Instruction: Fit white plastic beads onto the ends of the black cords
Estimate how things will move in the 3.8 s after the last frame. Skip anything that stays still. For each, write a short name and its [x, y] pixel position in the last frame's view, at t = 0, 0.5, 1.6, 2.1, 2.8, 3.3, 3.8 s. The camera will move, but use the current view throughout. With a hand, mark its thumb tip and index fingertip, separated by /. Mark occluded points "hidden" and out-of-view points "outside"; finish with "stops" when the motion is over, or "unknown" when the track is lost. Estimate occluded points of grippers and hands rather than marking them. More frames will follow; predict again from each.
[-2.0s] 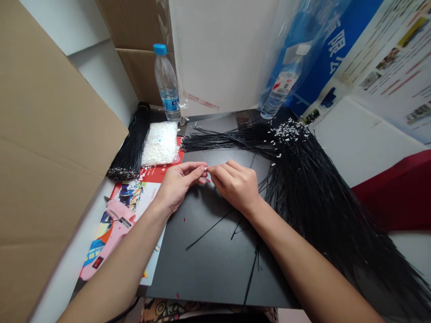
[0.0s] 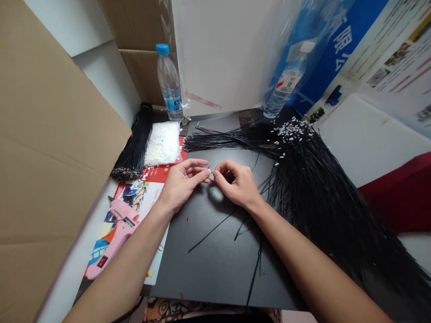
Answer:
thin black cord: [279, 183] [278, 182] [278, 181] [324, 157] [343, 181] hidden hidden
small white plastic bead: [209, 171] [209, 171] [211, 169] [234, 147] [309, 124] hidden hidden
left hand: [215, 171]/[208, 164] [214, 171]/[203, 168] [215, 167]/[202, 167] [210, 165]/[204, 163] [150, 165]/[152, 158] [153, 169]/[153, 171] [153, 165]/[151, 169]
right hand: [215, 173]/[215, 177] [212, 171]/[213, 176] [213, 170]/[212, 173] [250, 129]/[248, 132] [307, 98]/[303, 130] [229, 131]/[225, 133] [199, 145]/[199, 146]

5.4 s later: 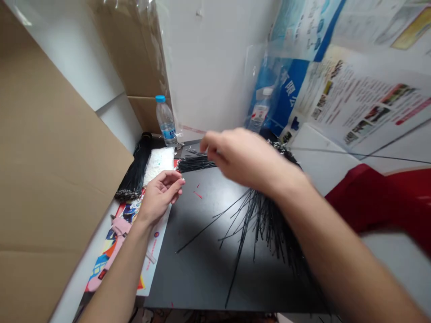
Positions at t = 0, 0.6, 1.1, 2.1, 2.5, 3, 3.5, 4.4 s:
thin black cord: hidden [267, 195] [262, 196] [261, 199] stops
small white plastic bead: [182, 180] [198, 184] [199, 186] [199, 190] stops
left hand: [187, 180]/[181, 179] [202, 184]/[199, 184] [202, 185]/[200, 186] [201, 188]/[201, 189] stops

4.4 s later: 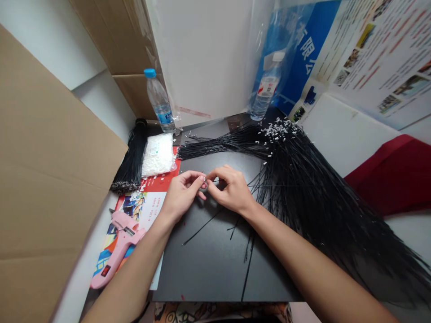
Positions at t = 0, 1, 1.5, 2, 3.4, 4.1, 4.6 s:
left hand: [209, 177]/[205, 179] [208, 176]/[204, 179] [209, 176]/[204, 178] [209, 175]/[204, 177] [152, 180]/[159, 180] [159, 176]/[162, 178] [162, 161]/[169, 158]
right hand: [207, 181]/[207, 186] [205, 181]/[205, 185] [208, 182]/[208, 186] [205, 181]/[206, 185] [247, 137]/[246, 140] [189, 152]/[188, 155] [183, 136]/[181, 137]

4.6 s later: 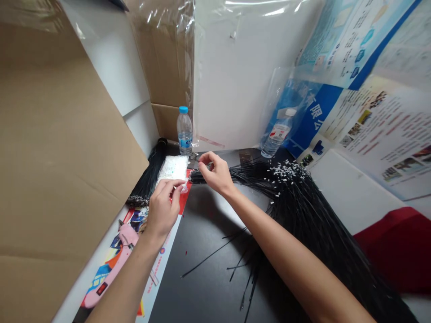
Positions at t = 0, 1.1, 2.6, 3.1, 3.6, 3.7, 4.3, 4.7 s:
thin black cord: [249, 170] [372, 142] [324, 227] [285, 243] [283, 245] [279, 244] stops
small white plastic bead: [184, 184] [195, 191] [207, 199] [212, 200] [216, 206] [214, 207] [214, 209] [216, 211]
left hand: [179, 186]/[184, 184] [201, 192]/[197, 192] [211, 199]/[202, 193] [212, 201]/[206, 196] [217, 209]/[213, 204] [216, 208]/[212, 204] [218, 210]/[214, 207] [219, 213]/[216, 209]
right hand: [200, 166]/[198, 166] [220, 108]/[214, 123] [271, 140]/[253, 130] [228, 203]/[223, 205] [217, 211]/[215, 212] [216, 211]/[214, 214] stops

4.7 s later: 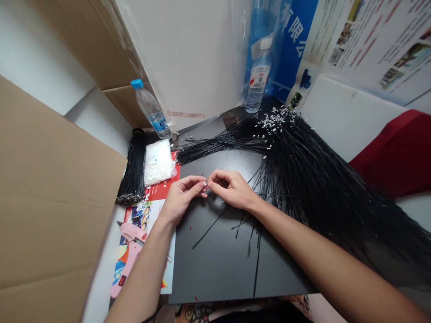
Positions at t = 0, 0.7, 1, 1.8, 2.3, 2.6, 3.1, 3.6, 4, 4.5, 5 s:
thin black cord: [275, 192] [271, 194] [270, 196] [271, 194] [271, 194] [270, 194] [272, 193] [271, 192] [351, 162] [328, 162] hidden
small white plastic bead: [205, 183] [205, 183] [205, 184] [204, 182] [206, 182] [204, 181] [206, 180] [207, 182] [251, 109] [277, 110] hidden
left hand: [208, 184]/[206, 182] [209, 184]/[206, 183] [208, 184]/[204, 184] [208, 181]/[205, 180] [210, 180]/[205, 180] [209, 179]/[204, 180] [209, 180]/[205, 178] [210, 181]/[207, 180] [164, 181]/[167, 176] [158, 188]/[157, 186] [154, 189]/[156, 188]
right hand: [207, 185]/[208, 189] [209, 185]/[210, 189] [208, 186]/[208, 191] [209, 184]/[208, 184] [210, 183]/[209, 185] [208, 182]/[206, 185] [211, 182]/[209, 183] [210, 184]/[209, 186] [257, 117]/[256, 117] [268, 112]/[274, 112] [202, 152]/[201, 152]

